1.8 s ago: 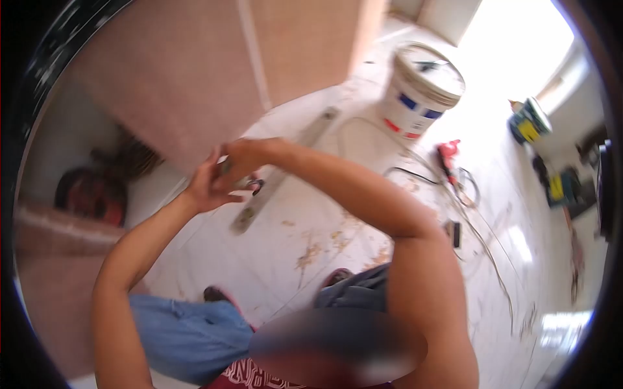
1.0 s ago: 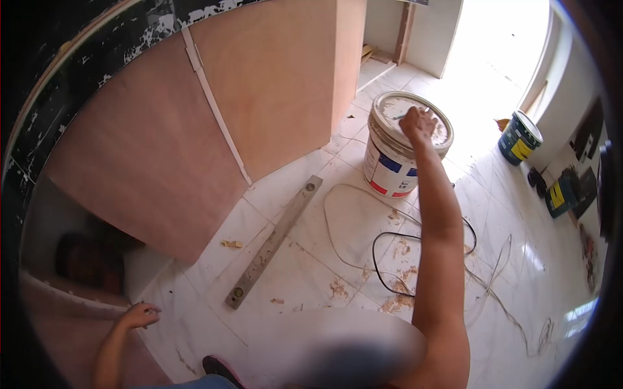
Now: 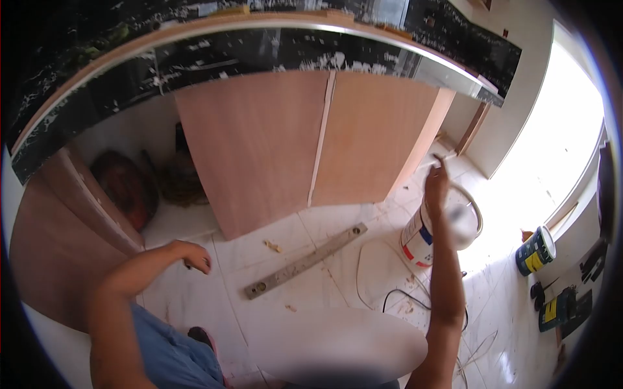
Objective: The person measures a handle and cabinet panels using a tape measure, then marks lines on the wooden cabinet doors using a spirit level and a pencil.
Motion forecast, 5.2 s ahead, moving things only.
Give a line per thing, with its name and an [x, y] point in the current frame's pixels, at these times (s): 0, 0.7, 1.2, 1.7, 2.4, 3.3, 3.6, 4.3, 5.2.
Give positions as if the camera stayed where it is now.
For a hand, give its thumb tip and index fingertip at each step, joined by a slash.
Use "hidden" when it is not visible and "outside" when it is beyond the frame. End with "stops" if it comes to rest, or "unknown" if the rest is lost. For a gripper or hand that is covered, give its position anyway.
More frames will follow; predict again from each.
tape measure with green blade: [188, 256] [255, 237] hidden hidden hidden [550, 161] [548, 157] [545, 150] hidden
pencil: [435, 161] [356, 228] [478, 285] hidden hidden [548, 159] [547, 155] [545, 149] [544, 138]
left hand: [208, 275]/[207, 271] [265, 230]/[268, 242] unknown
right hand: [434, 167]/[432, 154] [352, 230]/[355, 233] unknown

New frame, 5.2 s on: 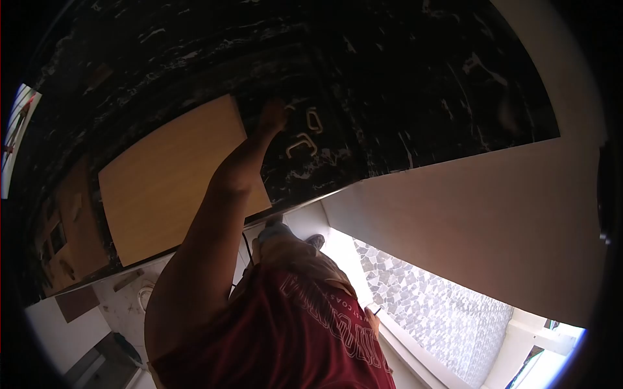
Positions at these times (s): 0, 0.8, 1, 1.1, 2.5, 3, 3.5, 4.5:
tape measure with green blade: hidden [367, 286] [344, 250] [328, 255] [368, 275] [366, 292] [370, 289] [366, 297]
pencil: [376, 312] hidden hidden hidden [367, 278] [364, 293] [366, 291] [361, 300]
cream cabinet handle: [289, 109] [211, 168] stops
cream cabinet handle: [308, 141] [308, 141] [308, 141] [308, 141] [308, 141] [308, 141] [318, 128] [309, 111]
left hand: [284, 111]/[282, 102] [204, 169]/[202, 161] [299, 217]/[310, 220] [311, 225]/[315, 226] [265, 176]/[262, 160] [287, 140]/[284, 127] [314, 123]/[314, 116] [311, 120]/[309, 106]
right hand: [368, 307]/[364, 311] [360, 278]/[364, 283] [338, 246]/[342, 238] [321, 250]/[323, 240] [364, 271]/[370, 267] [363, 287]/[368, 286] [368, 284]/[373, 283] [363, 292]/[368, 292]

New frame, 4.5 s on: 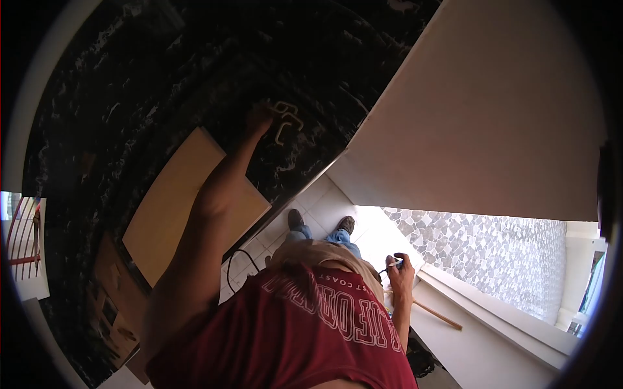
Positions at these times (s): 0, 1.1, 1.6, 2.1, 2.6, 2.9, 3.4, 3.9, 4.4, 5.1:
tape measure with green blade: [394, 264] [388, 257] [381, 244] [346, 227] [308, 232] [300, 276] [277, 333] [266, 360] outside outside
pencil: [390, 267] [387, 257] [381, 243] [346, 227] hidden hidden hidden [266, 362] hidden hidden
cream cabinet handle: [205, 197] [205, 197] [205, 197] [202, 196] [201, 243] [262, 372] outside outside outside outside
cream cabinet handle: [270, 109] hidden hidden hidden [211, 250] [267, 376] outside outside outside outside
left hand: [275, 116]/[269, 104] [265, 162]/[265, 159] [263, 176]/[265, 167] [194, 186]/[200, 190] [201, 246]/[206, 238] [255, 374]/[265, 376] outside outside outside outside
right hand: [389, 259]/[396, 257] [382, 252]/[388, 251] [373, 241]/[381, 236] [336, 224]/[341, 217] [295, 233]/[297, 226] [288, 280]/[286, 276] [314, 319]/[311, 313] [271, 364]/[270, 360] outside outside

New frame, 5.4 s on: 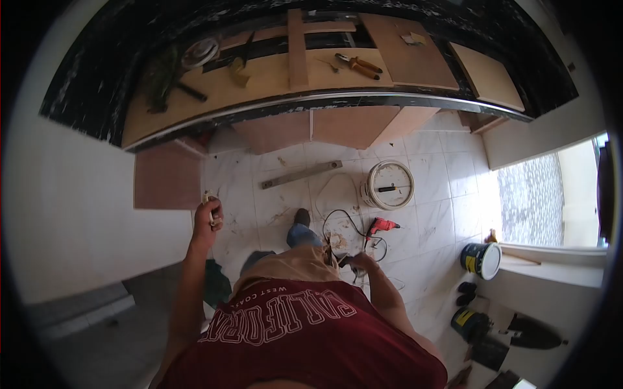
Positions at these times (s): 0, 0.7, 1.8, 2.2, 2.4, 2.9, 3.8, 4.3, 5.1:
tape measure with green blade: [352, 265] hidden [265, 284] [281, 253] [265, 251] [306, 214] [345, 177] [310, 170] [285, 166]
pencil: hidden hidden [270, 279] [278, 252] hidden hidden [344, 166] [305, 160] hidden
metal spirit level: [302, 175] [302, 175] [302, 175] [302, 175] [302, 175] [302, 175] [302, 175] [322, 180] [322, 180]
cream cabinet handle: [210, 210] [221, 83] [216, 84] stops
cream cabinet handle: [213, 220] hidden [214, 83] [211, 83] [211, 83] [211, 83] hidden hidden hidden
left hand: [215, 200]/[215, 206] [226, 87]/[224, 86] [212, 77]/[211, 83] [194, 85]/[199, 83] [204, 168]/[205, 168] [190, 265]/[192, 267] [277, 189]/[280, 178] [304, 174]/[307, 172] [283, 167]/[283, 169]
right hand: [349, 262]/[352, 262] [290, 313]/[293, 318] [265, 273]/[269, 277] [274, 247]/[277, 247] [258, 253]/[262, 247] [256, 269]/[253, 267] [337, 170]/[343, 173] [303, 162]/[309, 165] [291, 160]/[292, 160]

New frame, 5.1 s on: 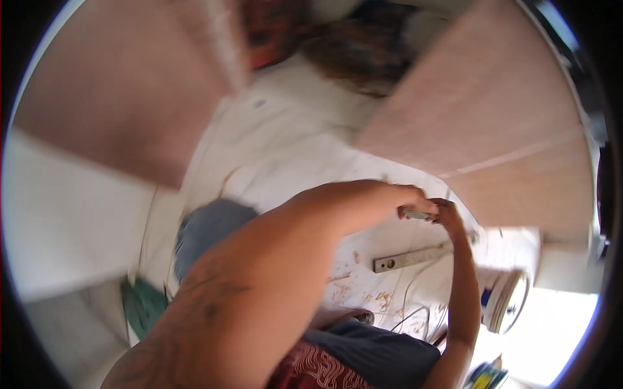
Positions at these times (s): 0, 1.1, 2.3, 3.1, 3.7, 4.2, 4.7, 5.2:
tape measure with green blade: [419, 211] [384, 190] [417, 149] [552, 253] [552, 330] [533, 277] [485, 243] [499, 249]
pencil: hidden [391, 167] [426, 149] [544, 281] [547, 346] [542, 286] [519, 254] [519, 258]
left hand: [431, 219]/[417, 218] [366, 147]/[357, 135] [344, 104]/[339, 99] unknown
right hand: [434, 206]/[426, 205] [379, 177]/[374, 176] [423, 143]/[422, 142] [549, 256]/[567, 229] [552, 349]/[576, 296] [525, 297]/[552, 239] [481, 266]/[492, 198] [486, 265]/[505, 209]

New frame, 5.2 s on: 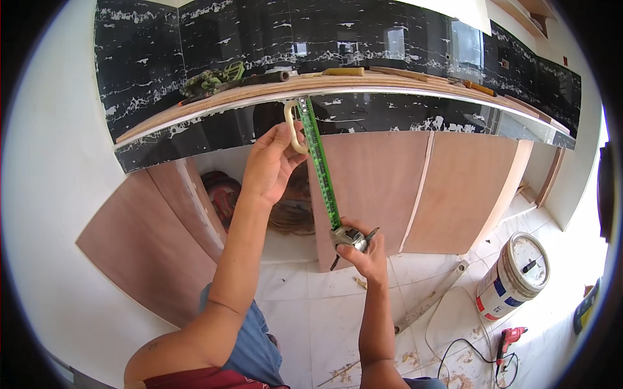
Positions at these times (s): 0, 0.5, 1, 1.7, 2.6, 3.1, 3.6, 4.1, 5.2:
pencil: [372, 234] [370, 232] [372, 232] [373, 234] [367, 234] [365, 233] [372, 232] [386, 228] [379, 230]
cream cabinet handle: [292, 127] [295, 128] [298, 129] [322, 137] [303, 132] [309, 133] [315, 133] [316, 138] [310, 133]
left hand: [283, 124]/[299, 126] [284, 126]/[298, 127] [289, 127]/[302, 128] [306, 136]/[316, 133] [301, 140]/[305, 129] unknown
right hand: [340, 249]/[340, 226] [343, 245]/[344, 224] [346, 243]/[346, 222] [346, 246]/[344, 226] [343, 249]/[340, 228] [342, 249]/[339, 227] [347, 248]/[343, 227] [356, 245]/[351, 223] [353, 243]/[351, 223]

